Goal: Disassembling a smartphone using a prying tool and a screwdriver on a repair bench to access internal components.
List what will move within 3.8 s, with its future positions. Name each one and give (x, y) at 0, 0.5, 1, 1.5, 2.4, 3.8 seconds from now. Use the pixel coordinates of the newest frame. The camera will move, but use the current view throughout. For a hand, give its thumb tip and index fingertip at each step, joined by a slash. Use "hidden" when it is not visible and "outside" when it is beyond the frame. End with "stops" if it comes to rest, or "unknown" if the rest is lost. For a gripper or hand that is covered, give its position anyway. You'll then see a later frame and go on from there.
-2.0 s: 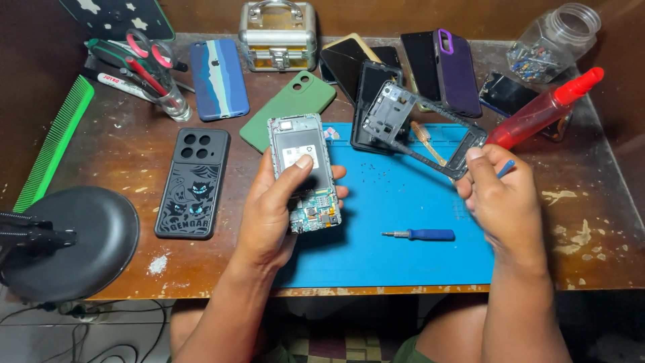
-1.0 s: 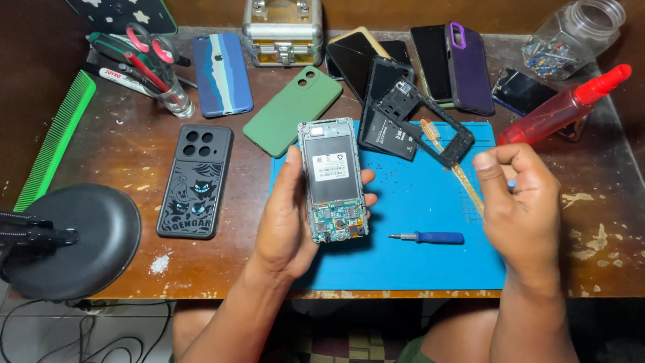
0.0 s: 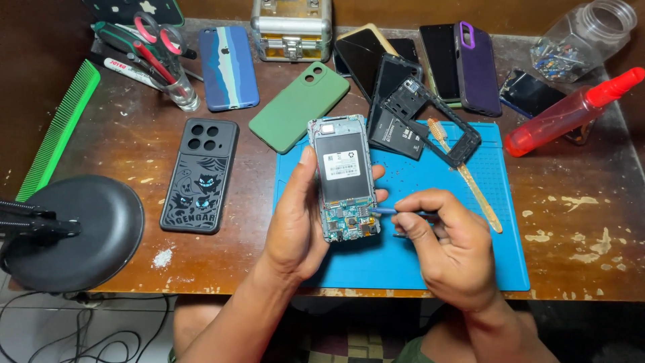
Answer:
opened smartphone with exposed circuit board: (344, 178) (342, 175) (342, 176) (342, 175) (365, 191) (369, 189)
blue plastic prying tool: (401, 212) (388, 198) (386, 203) (413, 206) hidden (364, 225)
left hand: (307, 152)/(359, 145) (306, 155)/(355, 144) (305, 156)/(355, 144) (305, 158)/(351, 141) (345, 173)/(377, 163) (304, 163)/(379, 155)
right hand: (402, 215)/(400, 207) (401, 206)/(392, 201) (403, 212)/(389, 211) (438, 216)/(403, 213) (418, 223)/(404, 215) (373, 232)/(366, 220)

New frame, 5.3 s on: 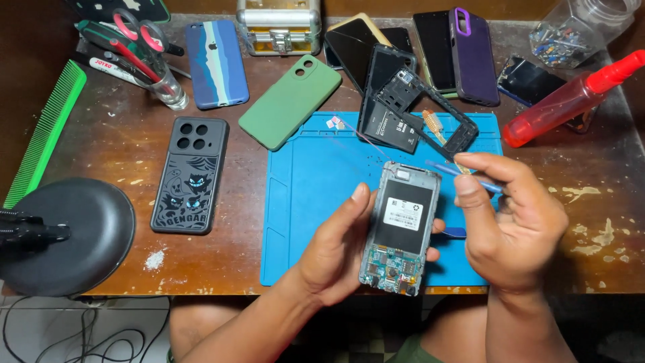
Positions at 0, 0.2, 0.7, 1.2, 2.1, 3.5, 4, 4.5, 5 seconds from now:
opened smartphone with exposed circuit board: (400, 228) (389, 218) (365, 194) (342, 177) (330, 182) (326, 177) (319, 176) (327, 171) (332, 175)
blue plastic prying tool: (468, 177) (474, 173) (454, 171) (439, 182) (455, 192) (428, 212) (436, 211) (442, 196) (410, 197)
left hand: (366, 185)/(429, 190) (353, 178)/(415, 182) (319, 160)/(386, 161) (295, 151)/(352, 134) (308, 155)/(328, 138) (333, 216)/(329, 136) (329, 220)/(335, 143) (337, 213)/(343, 137) (336, 213)/(355, 151)
right hand: (466, 175)/(468, 160) (475, 170)/(478, 163) (454, 174)/(460, 169) (443, 181)/(440, 175) (452, 196)/(452, 197) (438, 233)/(433, 219) (450, 210)/(442, 197) (452, 197)/(454, 200) (435, 192)/(415, 194)

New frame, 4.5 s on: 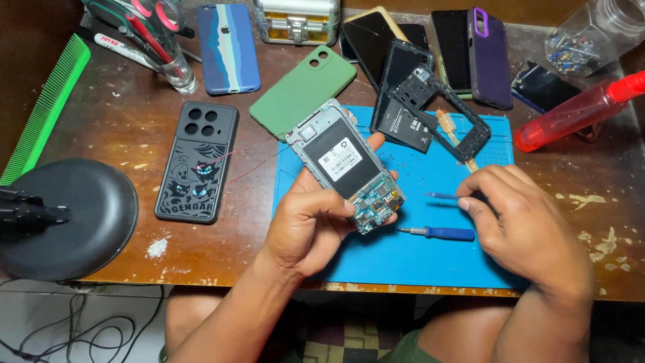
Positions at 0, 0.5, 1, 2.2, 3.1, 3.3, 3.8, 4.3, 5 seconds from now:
opened smartphone with exposed circuit board: (345, 166) (349, 171) (350, 175) (344, 169) (350, 173) (345, 170) (345, 173) (346, 173) (309, 156)
blue plastic prying tool: (453, 198) (426, 197) (414, 204) (415, 202) (425, 203) (414, 206) (384, 198) (389, 198) (456, 162)
left hand: (353, 209)/(361, 133) (353, 210)/(373, 147) (354, 210)/(372, 150) (348, 205)/(367, 140) (349, 205)/(371, 149) (346, 203)/(361, 138) (345, 197)/(361, 142) (345, 197)/(361, 139) (324, 179)/(321, 127)
right hand: (465, 200)/(466, 203) (452, 194)/(432, 195) (449, 200)/(420, 203) (439, 200)/(421, 198) (445, 198)/(430, 195) (427, 208)/(420, 202) (387, 223)/(385, 204) (386, 221)/(383, 209) (454, 171)/(453, 174)

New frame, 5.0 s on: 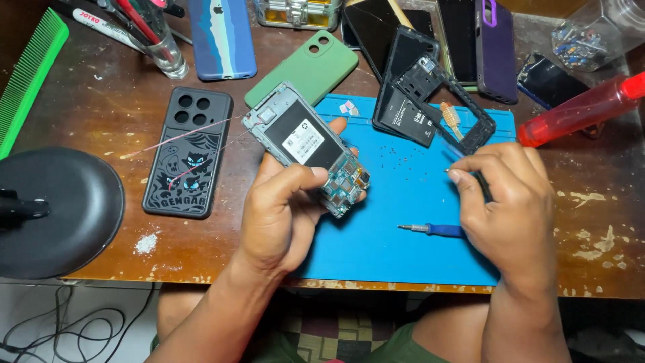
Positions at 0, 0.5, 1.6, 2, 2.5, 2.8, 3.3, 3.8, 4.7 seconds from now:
opened smartphone with exposed circuit board: (306, 149) (317, 154) (344, 163) (343, 162) (348, 165) (353, 169) (340, 161) (341, 162) (345, 165)
blue plastic prying tool: (460, 157) (460, 142) (409, 212) (407, 211) (423, 203) (414, 207) (400, 216) (398, 213) (402, 208)
left hand: (323, 174)/(320, 119) (325, 170)/(328, 123) (324, 165)/(353, 118) (322, 163)/(353, 119) (326, 168)/(363, 126) (333, 175)/(371, 132) (324, 169)/(352, 125) (326, 168)/(357, 132) (324, 166)/(364, 135)
right hand: (457, 167)/(455, 170) (460, 163)/(450, 153) (431, 222)/(418, 212) (433, 219)/(417, 212) (437, 202)/(424, 197) (423, 203)/(412, 200) (423, 226)/(410, 218) (416, 218)/(410, 214) (421, 217)/(418, 208)

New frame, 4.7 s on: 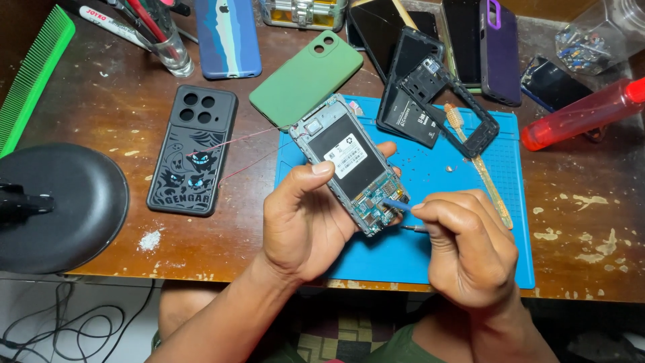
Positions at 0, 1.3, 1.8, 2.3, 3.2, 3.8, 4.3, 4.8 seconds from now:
opened smartphone with exposed circuit board: (349, 164) (346, 164) (348, 165) (353, 169) (354, 170) (356, 171) (360, 175) (363, 178)
blue plastic prying tool: (405, 208) (416, 204) (420, 208) (407, 216) (412, 213) (429, 209) (421, 211) (418, 214)
left hand: (329, 164)/(368, 135) (328, 166)/(362, 131) (330, 166)/(365, 133) (334, 170)/(373, 143) (333, 168)/(381, 145) (332, 167)/(377, 138) (336, 170)/(393, 156) (338, 169)/(391, 155)
right hand: (424, 217)/(421, 208) (441, 207)/(433, 205) (433, 210)/(430, 206) (422, 216)/(415, 211) (432, 208)/(424, 210) (449, 201)/(438, 203) (438, 199)/(424, 203) (435, 204)/(421, 206)

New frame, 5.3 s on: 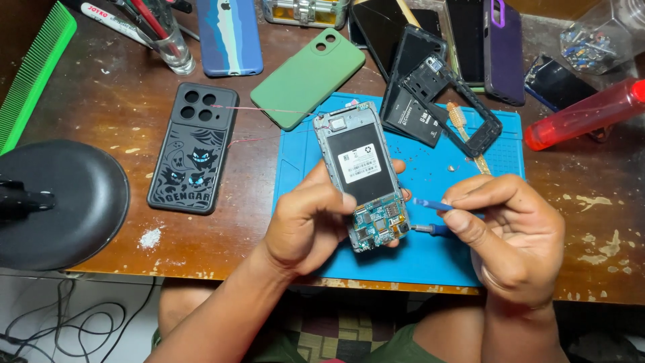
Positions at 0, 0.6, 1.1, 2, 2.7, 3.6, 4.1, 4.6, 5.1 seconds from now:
opened smartphone with exposed circuit board: (361, 176) (389, 178) (404, 177) (401, 166) (379, 224) (383, 227) (389, 219) stops
blue plastic prying tool: (445, 208) (454, 191) (463, 188) (540, 193) (428, 200) (413, 191) (404, 196) (409, 198) (416, 202)
left hand: (352, 205)/(378, 148) (380, 217)/(390, 147) (377, 222)/(391, 130) (365, 181)/(354, 147) (387, 186)/(379, 172) (389, 191)/(384, 180) stops
right hand: (452, 215)/(464, 210) (462, 198)/(467, 178) (478, 197)/(477, 187) (540, 201)/(554, 189) (432, 210)/(435, 204) (424, 196)/(421, 188) (411, 209)/(411, 197) (415, 203)/(414, 194) (418, 202)/(417, 194)

